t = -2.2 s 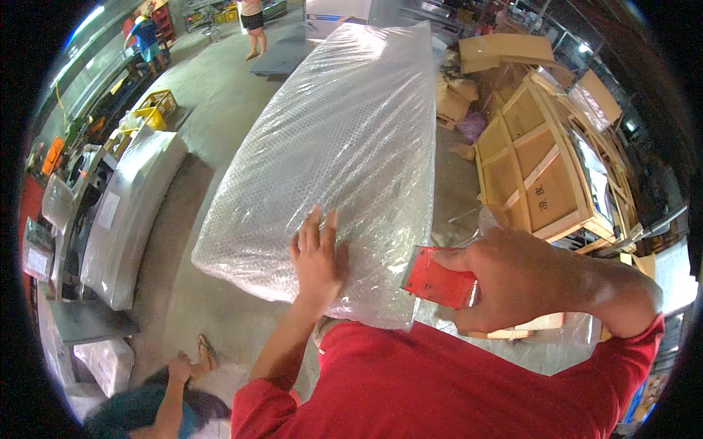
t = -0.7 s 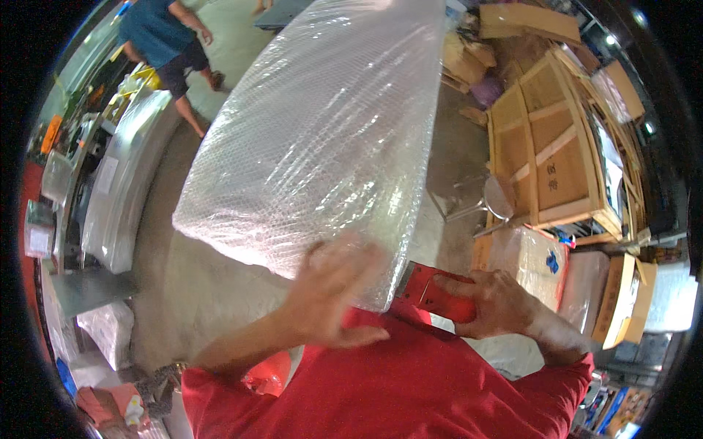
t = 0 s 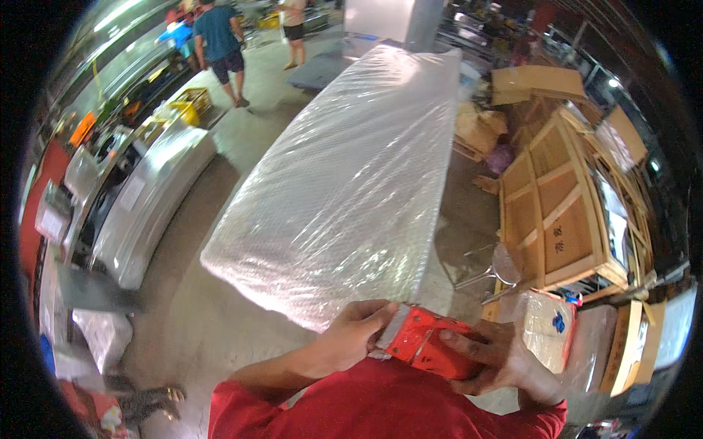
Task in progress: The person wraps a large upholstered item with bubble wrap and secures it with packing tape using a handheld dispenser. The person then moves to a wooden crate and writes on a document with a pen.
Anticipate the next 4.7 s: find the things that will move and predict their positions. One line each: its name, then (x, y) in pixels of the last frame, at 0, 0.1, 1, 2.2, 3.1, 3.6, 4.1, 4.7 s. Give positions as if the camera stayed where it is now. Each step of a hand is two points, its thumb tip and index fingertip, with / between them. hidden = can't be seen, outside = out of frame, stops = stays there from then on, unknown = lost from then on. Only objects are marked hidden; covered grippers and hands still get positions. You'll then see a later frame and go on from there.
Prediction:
red tape dispenser: (431, 342) (424, 338) (434, 259) (450, 303) (531, 230) (610, 237) stops
white printed label sheets: hidden hidden hidden hidden (619, 236) (619, 236) (619, 236) (637, 217)
left hand: (390, 304)/(406, 313) (383, 299)/(395, 308) (366, 249)/(361, 216) (406, 323)/(386, 305) (501, 217)/(494, 211) (537, 239)/(529, 238) (615, 215)/(614, 210) (635, 201)/(633, 198)
right hand: (455, 381)/(444, 337) (449, 379)/(435, 334) (450, 295)/(444, 265) (455, 329)/(461, 312) (518, 256)/(533, 229) (599, 253)/(610, 239) (600, 253)/(611, 248) (603, 250)/(612, 247)

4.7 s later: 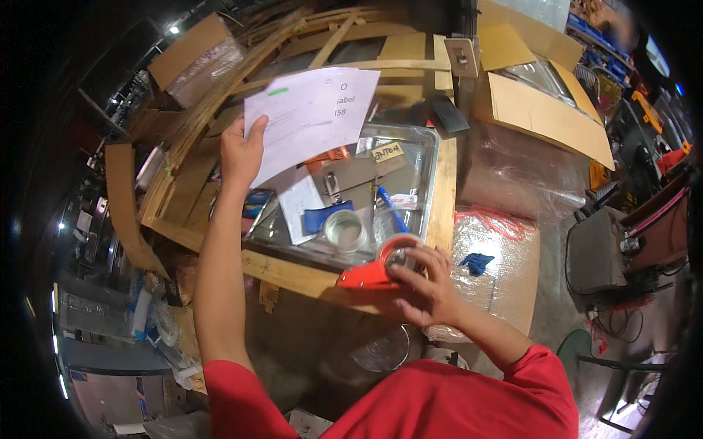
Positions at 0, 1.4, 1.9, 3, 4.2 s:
white printed label sheets: (309, 116) (335, 116) (337, 147) (359, 167) (362, 185)
black pen: hidden (393, 179) (391, 166) (406, 155) (395, 161)
left hand: (265, 117)/(259, 118) (293, 150)/(292, 148) (309, 170)/(303, 168) (321, 198)/(316, 197) (344, 192)/(335, 186)
right hand: (401, 304)/(397, 269) (398, 194)/(404, 188) (390, 172)/(390, 166) (383, 154)/(382, 150) (379, 168)/(379, 162)

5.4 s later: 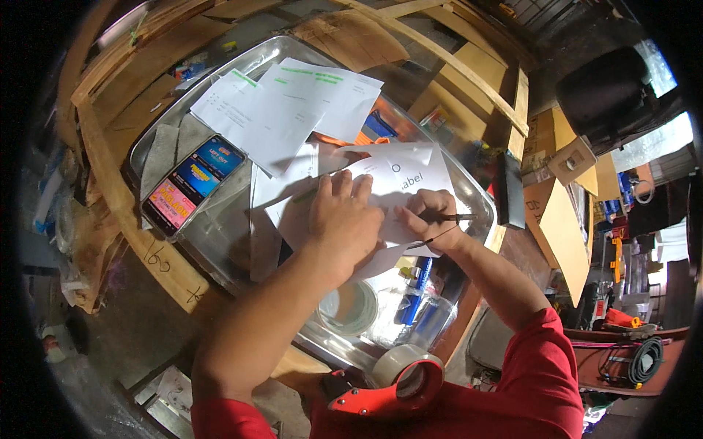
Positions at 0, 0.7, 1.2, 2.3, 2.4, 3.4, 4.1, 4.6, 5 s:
white printed label sheets: (368, 204) (370, 209) (369, 209) (368, 214) (369, 210) (369, 214) (369, 211) (377, 199) (348, 188)
black pen: (442, 217) (429, 224) (431, 224) (432, 228) (432, 224) (432, 227) (433, 226) (448, 213) (427, 219)
left hand: (373, 239)/(371, 216) (378, 244)/(375, 214) (378, 243)/(375, 213) (376, 245)/(376, 213) (376, 244)/(376, 211) (376, 245)/(376, 212) (376, 242)/(374, 212) (365, 218)/(354, 189) (302, 190)/(289, 175)
right hand: (396, 215)/(414, 220) (389, 224)/(407, 225) (392, 222)/(410, 224) (393, 222)/(412, 225) (394, 220)/(412, 223) (396, 224)/(408, 223) (399, 224)/(406, 224) (408, 196)/(425, 205) (399, 225)/(424, 217)

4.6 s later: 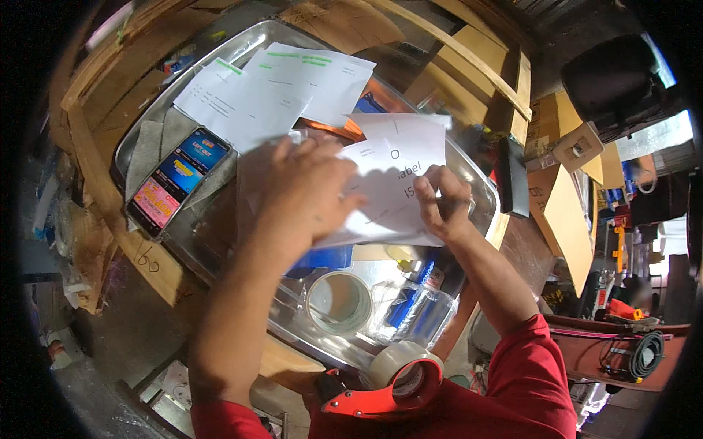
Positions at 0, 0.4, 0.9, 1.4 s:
white printed label sheets: (371, 187) (339, 176) hidden hidden
black pen: (448, 201) (425, 208) hidden hidden
left hand: (358, 208)/(347, 177) (290, 180)/(276, 165) unknown
right hand: (404, 183)/(423, 193) (395, 215)/(422, 205) (403, 255)/(412, 201) unknown

